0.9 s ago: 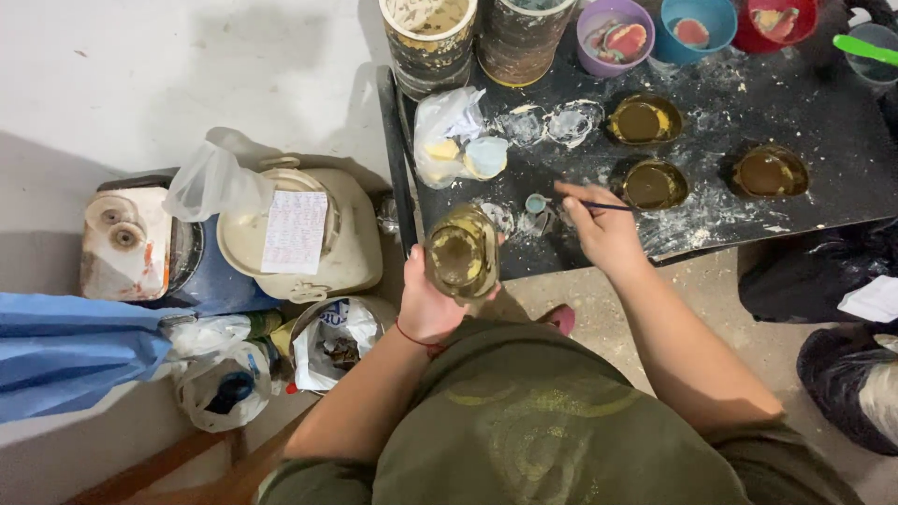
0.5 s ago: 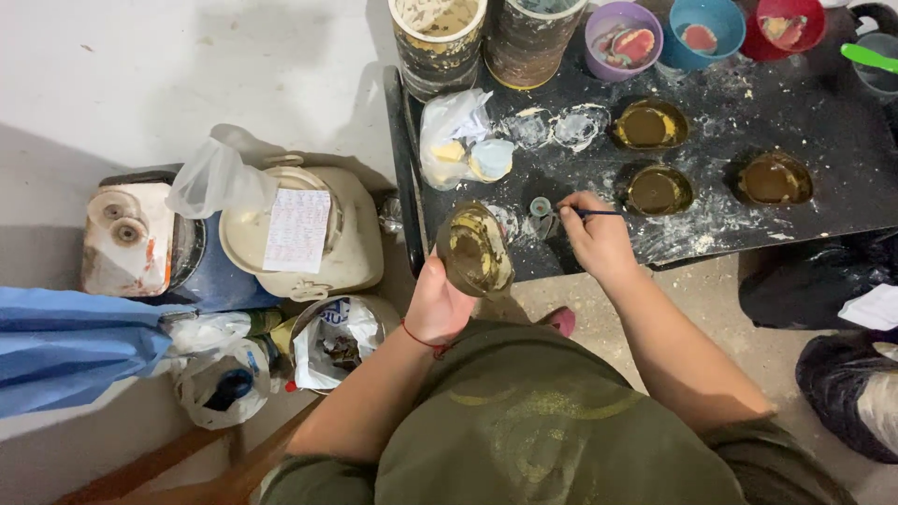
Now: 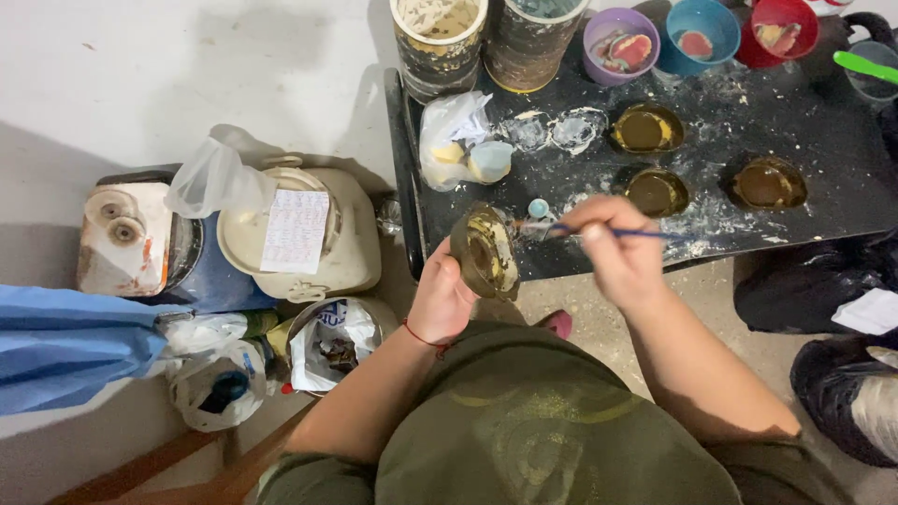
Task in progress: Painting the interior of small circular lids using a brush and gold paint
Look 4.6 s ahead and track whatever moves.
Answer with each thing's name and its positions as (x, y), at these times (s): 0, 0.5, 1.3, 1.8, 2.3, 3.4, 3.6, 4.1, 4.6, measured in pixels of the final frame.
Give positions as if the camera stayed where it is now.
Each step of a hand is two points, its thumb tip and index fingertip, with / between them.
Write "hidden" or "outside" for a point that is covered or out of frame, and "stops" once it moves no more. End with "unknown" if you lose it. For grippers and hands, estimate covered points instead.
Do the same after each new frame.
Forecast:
small gold-painted round lid: (485, 252) (494, 258) (499, 254) (496, 254) (492, 253) (522, 271) (510, 296) (473, 263) (481, 251)
blue-handled paintbrush: (600, 230) (562, 260) (576, 283) (585, 279) (581, 261) (566, 259) (553, 274) (610, 211) (578, 216)
left hand: (449, 257)/(479, 248) (475, 259)/(491, 233) (487, 267)/(483, 217) (491, 280)/(478, 215) (473, 283)/(474, 215) (457, 283)/(478, 221) (459, 253)/(519, 250) (423, 258)/(495, 247) (439, 259)/(467, 208)
right hand: (577, 224)/(562, 222) (527, 260)/(530, 265) (544, 271)/(545, 283) (554, 263)/(546, 267) (544, 272)/(544, 252) (522, 316)/(550, 260) (517, 342)/(532, 282) (586, 204)/(574, 182) (560, 211)/(556, 206)

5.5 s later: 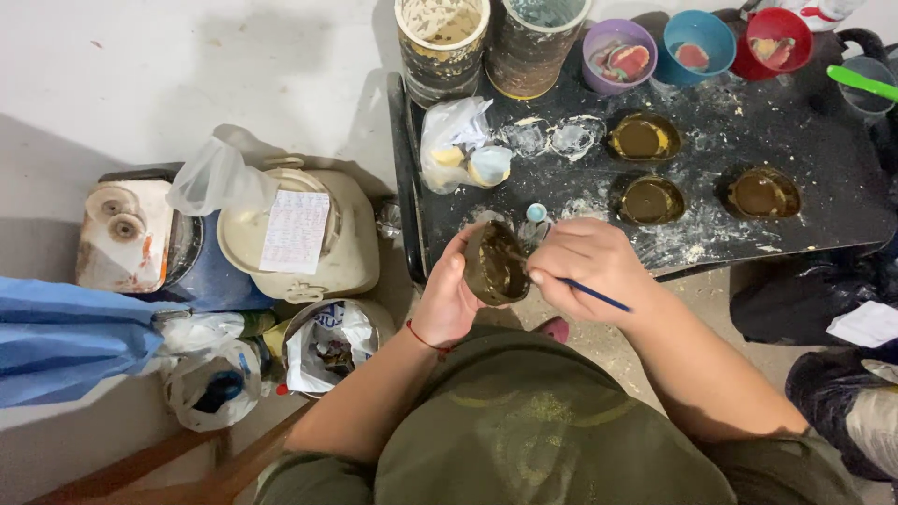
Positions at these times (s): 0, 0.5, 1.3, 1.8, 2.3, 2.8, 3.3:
small gold-painted round lid: (495, 262) (500, 266) (505, 262) (498, 253) (492, 247) (539, 269) (642, 236)
blue-handled paintbrush: (567, 281) (597, 267) (579, 278) (579, 278) (615, 278) (581, 267) (682, 234)
left hand: (456, 252)/(486, 225) (466, 254)/(490, 225) (493, 278)/(488, 219) (493, 273)/(479, 209) (492, 282)/(468, 207) (533, 307)/(505, 216) (624, 288)/(598, 188)
right hand: (532, 271)/(535, 275) (560, 261)/(557, 268) (547, 265)/(544, 272) (548, 267)/(551, 281) (573, 269)/(563, 278) (534, 314)/(567, 260) (634, 284)/(674, 227)

